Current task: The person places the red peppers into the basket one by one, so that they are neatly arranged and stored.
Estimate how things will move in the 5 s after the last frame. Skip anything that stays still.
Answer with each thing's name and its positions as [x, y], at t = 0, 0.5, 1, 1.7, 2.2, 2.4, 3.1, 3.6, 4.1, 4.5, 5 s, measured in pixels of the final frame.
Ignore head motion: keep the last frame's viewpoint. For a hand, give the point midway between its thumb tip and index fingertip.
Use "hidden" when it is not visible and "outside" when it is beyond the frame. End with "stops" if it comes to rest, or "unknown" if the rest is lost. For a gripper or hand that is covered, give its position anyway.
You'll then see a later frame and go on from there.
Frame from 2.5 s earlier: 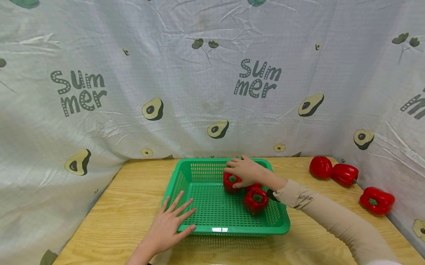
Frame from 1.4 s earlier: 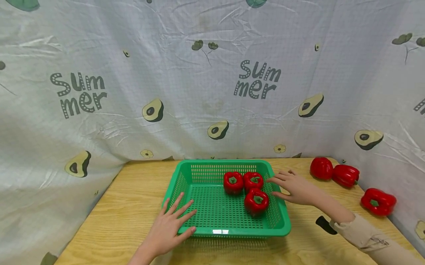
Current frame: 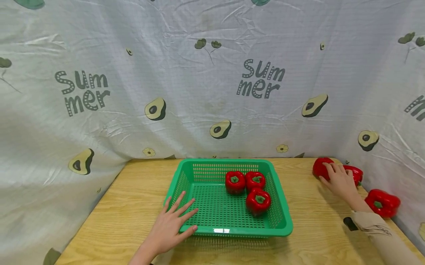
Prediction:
red bell pepper: [323, 168] [323, 168] [323, 168] [322, 169] [319, 172] [318, 173] [308, 173] [302, 171] [295, 174] [289, 177] [282, 180]
right hand: [319, 171] [323, 163] [320, 164] [318, 169] [313, 172] [313, 174] [305, 174] [299, 172] [292, 175] [287, 179] [280, 183]

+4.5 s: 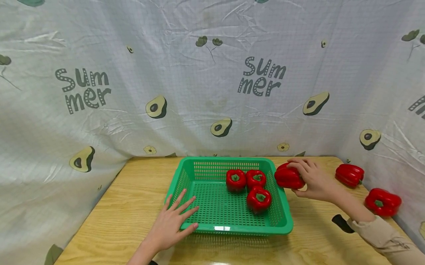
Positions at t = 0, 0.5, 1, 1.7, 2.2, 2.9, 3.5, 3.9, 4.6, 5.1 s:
red bell pepper: [290, 176] [283, 179] [273, 185] [252, 192] [243, 191] [237, 196] stops
right hand: [288, 178] [281, 182] [266, 188] [245, 193] [235, 195] [231, 199] [231, 201] stops

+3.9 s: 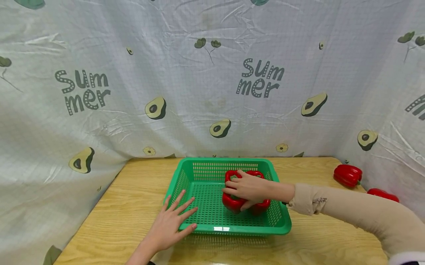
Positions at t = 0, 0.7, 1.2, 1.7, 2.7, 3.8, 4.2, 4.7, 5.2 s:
right hand: [228, 201] [228, 202] [227, 202] [227, 203] [245, 201] [314, 182] [346, 181] [362, 185] [365, 192]

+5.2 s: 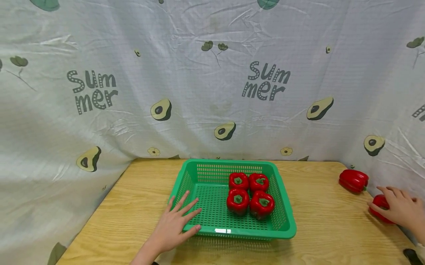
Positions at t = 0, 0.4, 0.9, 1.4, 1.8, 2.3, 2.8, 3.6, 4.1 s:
red bell pepper: [386, 209] [385, 208] [385, 208] [385, 210] [380, 205] [364, 198] [349, 192] [320, 187] [299, 178]
right hand: [372, 198] [371, 202] [373, 207] [377, 209] [371, 205] [353, 198] [339, 192] [311, 186] [291, 177]

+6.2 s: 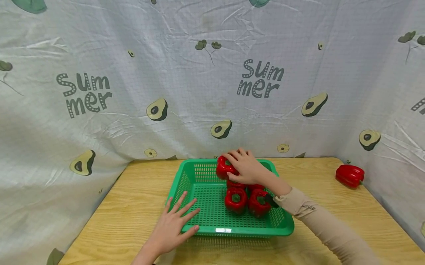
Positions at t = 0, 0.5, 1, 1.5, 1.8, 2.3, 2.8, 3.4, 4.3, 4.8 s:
red bell pepper: [228, 168] [220, 169] [217, 172] [216, 177] stops
right hand: [221, 164] [213, 167] [211, 170] [209, 175] [209, 177] [210, 177] [209, 177] [222, 176] [289, 181] [320, 180]

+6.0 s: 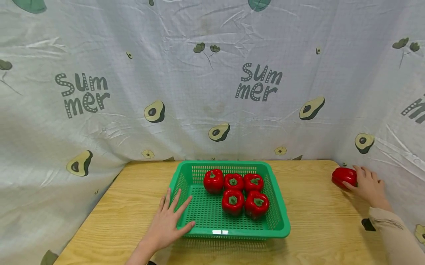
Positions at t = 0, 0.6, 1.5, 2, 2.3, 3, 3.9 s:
red bell pepper: [346, 178] [345, 179] [342, 182] [333, 183] [325, 183] [311, 184] [289, 182]
right hand: [344, 174] [343, 180] [342, 183] [332, 183] [323, 183] [308, 183] [282, 182]

